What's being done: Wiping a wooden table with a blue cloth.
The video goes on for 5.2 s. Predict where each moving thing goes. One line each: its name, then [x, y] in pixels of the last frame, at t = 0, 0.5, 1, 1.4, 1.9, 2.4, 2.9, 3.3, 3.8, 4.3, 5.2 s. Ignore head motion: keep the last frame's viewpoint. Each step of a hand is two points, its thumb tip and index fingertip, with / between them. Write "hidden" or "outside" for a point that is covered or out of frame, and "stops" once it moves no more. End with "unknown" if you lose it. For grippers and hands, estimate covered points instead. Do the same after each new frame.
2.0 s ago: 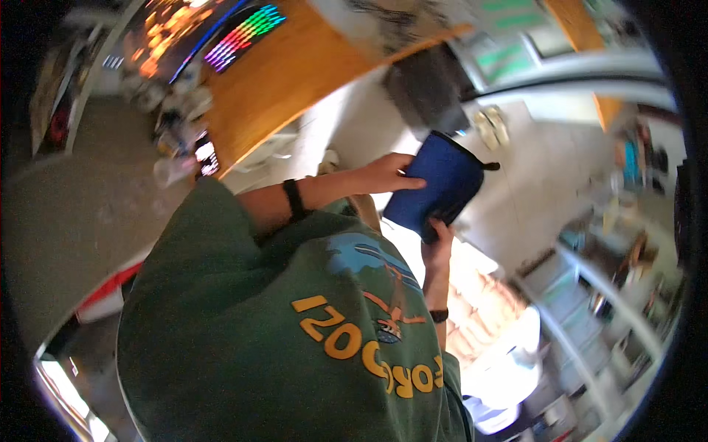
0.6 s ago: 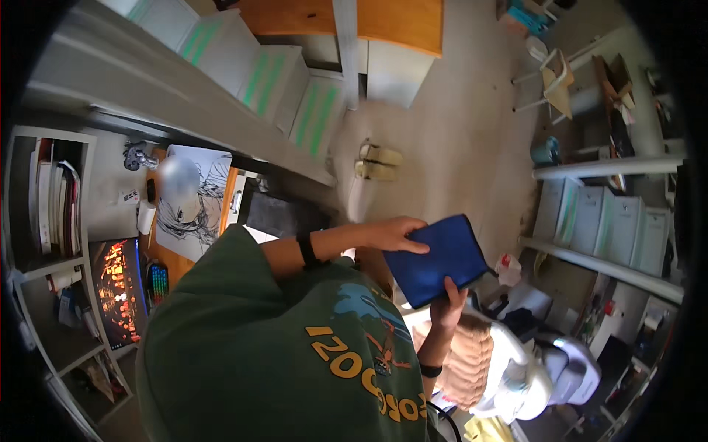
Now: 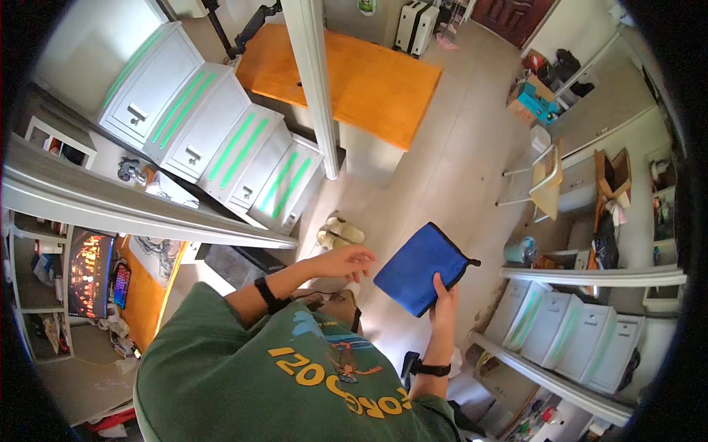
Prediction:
blue cloth with black trim: [421, 269] [469, 229] [504, 146] [435, 80] [393, 88] [396, 132] [403, 112] [385, 127] [402, 94] [377, 126] [424, 60]
left hand: [369, 267]/[374, 263] [428, 218]/[428, 196] [504, 141]/[501, 145] [434, 75]/[424, 73] [390, 91]/[382, 92] [408, 124]/[392, 124] [414, 123]/[402, 127] [405, 139]/[391, 144] [429, 105]/[415, 103] [443, 126]/[435, 125] [398, 113]/[394, 126]
right hand: [435, 273]/[434, 267] [477, 228]/[477, 228] [529, 165]/[524, 161] [521, 103]/[515, 103] [485, 46]/[481, 46] [422, 42]/[416, 46] [419, 106]/[406, 110] [404, 140]/[385, 141] [415, 108]/[393, 101] [399, 141]/[373, 138] [440, 73]/[420, 66]

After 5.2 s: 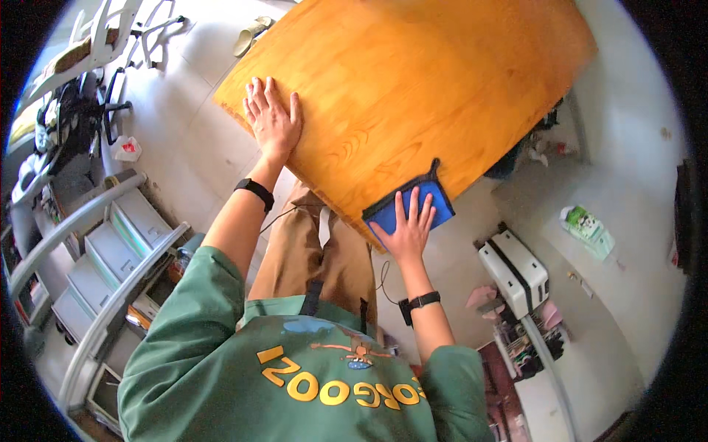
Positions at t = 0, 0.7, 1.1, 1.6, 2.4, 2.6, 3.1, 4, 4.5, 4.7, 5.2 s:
blue cloth with black trim: [409, 209] [319, 38] [363, 70] [447, 125] [357, 42] [375, 68] [423, 145] [592, 133] [621, 143] [650, 176] [672, 233]
left hand: [295, 94]/[267, 78] [305, 96]/[280, 80] [303, 111]/[278, 98] [324, 153]/[292, 153] [331, 145]/[296, 148] [333, 149]/[298, 151] [321, 152]/[288, 151] [584, 382]/[579, 369] unknown
right hand: [373, 222]/[398, 191] [283, 57]/[298, 14] [329, 94]/[340, 45] [427, 149]/[428, 104] [322, 60]/[314, 17] [350, 95]/[341, 51] [431, 143]/[393, 107] [604, 146]/[601, 122] [636, 141]/[622, 114] [667, 174]/[645, 156] unknown

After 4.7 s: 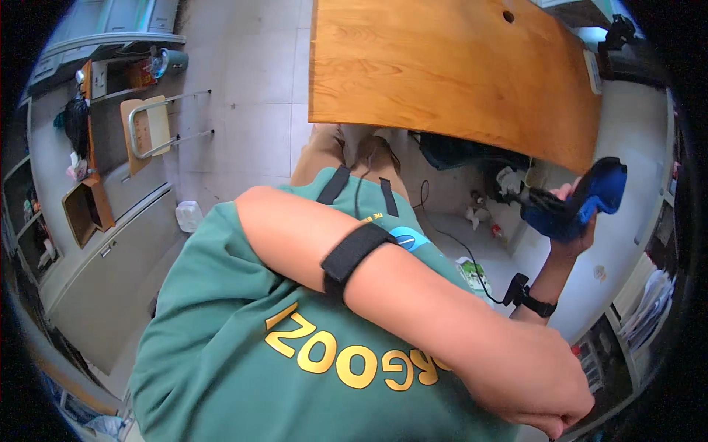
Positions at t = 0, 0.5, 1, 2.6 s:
blue cloth with black trim: [575, 202] [587, 240] [509, 416] [423, 164]
left hand: [546, 441]/[550, 421] outside [525, 403]/[538, 392] [465, 386]/[481, 375]
right hand: [595, 210]/[577, 182] [604, 250]/[590, 238] [521, 406]/[508, 406] [421, 171]/[428, 161]

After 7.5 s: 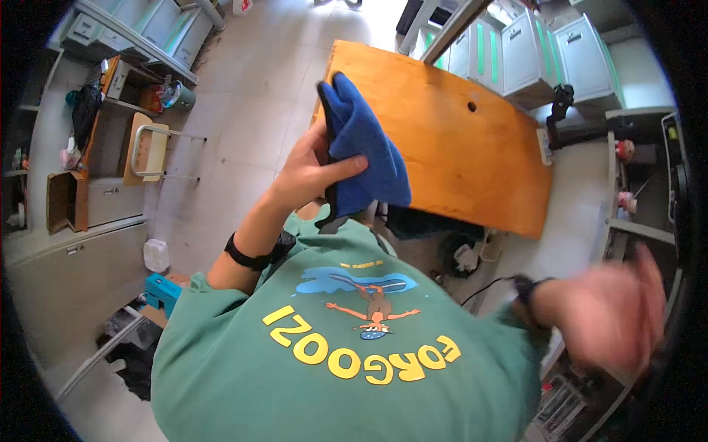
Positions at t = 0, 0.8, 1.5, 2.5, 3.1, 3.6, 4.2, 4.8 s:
blue cloth with black trim: [361, 149] [393, 169] [366, 156] [366, 62] [359, 93] [352, 122] [351, 110] [351, 110]
left hand: [363, 163]/[360, 119] [362, 161]/[362, 150] [348, 164]/[354, 145] [353, 69]/[356, 51] unknown
right hand: [622, 319]/[644, 287] [428, 165]/[399, 158] [352, 182]/[363, 159] [358, 72]/[364, 56] unknown

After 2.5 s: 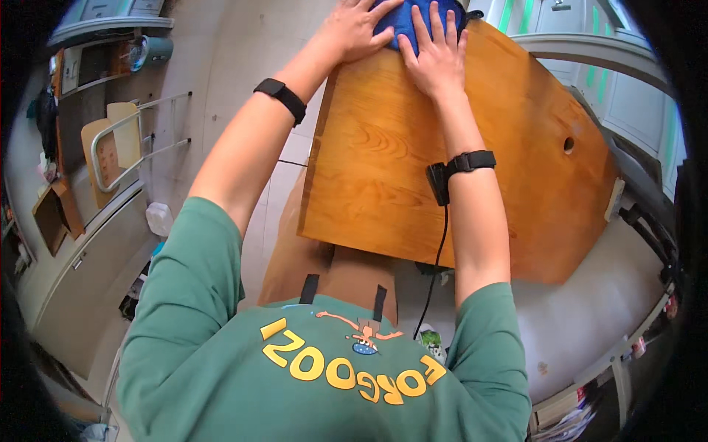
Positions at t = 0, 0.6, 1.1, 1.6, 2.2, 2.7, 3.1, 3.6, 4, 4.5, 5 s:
blue cloth with black trim: [418, 20] [400, 88] [382, 148] [383, 127] stops

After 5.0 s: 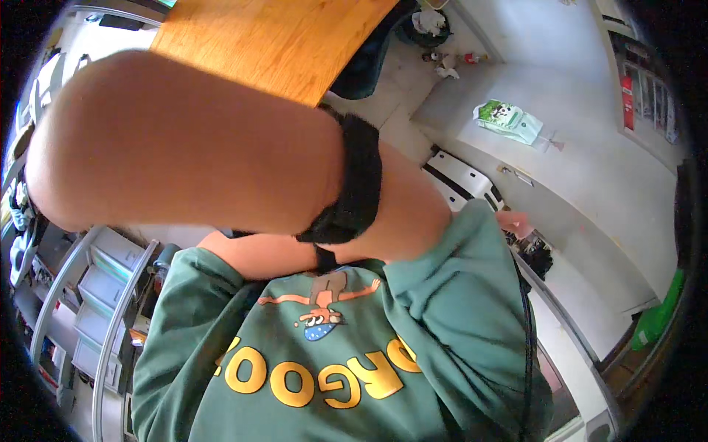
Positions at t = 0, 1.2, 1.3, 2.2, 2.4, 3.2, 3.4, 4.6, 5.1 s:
blue cloth with black trim: [198, 129] [198, 129] [198, 129] [198, 129] [198, 129] [200, 129] [200, 124] [234, 95] [203, 40]
left hand: [435, 262]/[471, 257] [413, 247]/[430, 241] [439, 238]/[465, 227] [449, 259]/[440, 252] [420, 252]/[458, 239] [218, 135]/[199, 129] [217, 125]/[197, 117] [255, 97]/[225, 87] [216, 42]/[191, 33]
right hand: [121, 185]/[113, 153] [383, 358]/[359, 344] [388, 355]/[360, 334] unknown

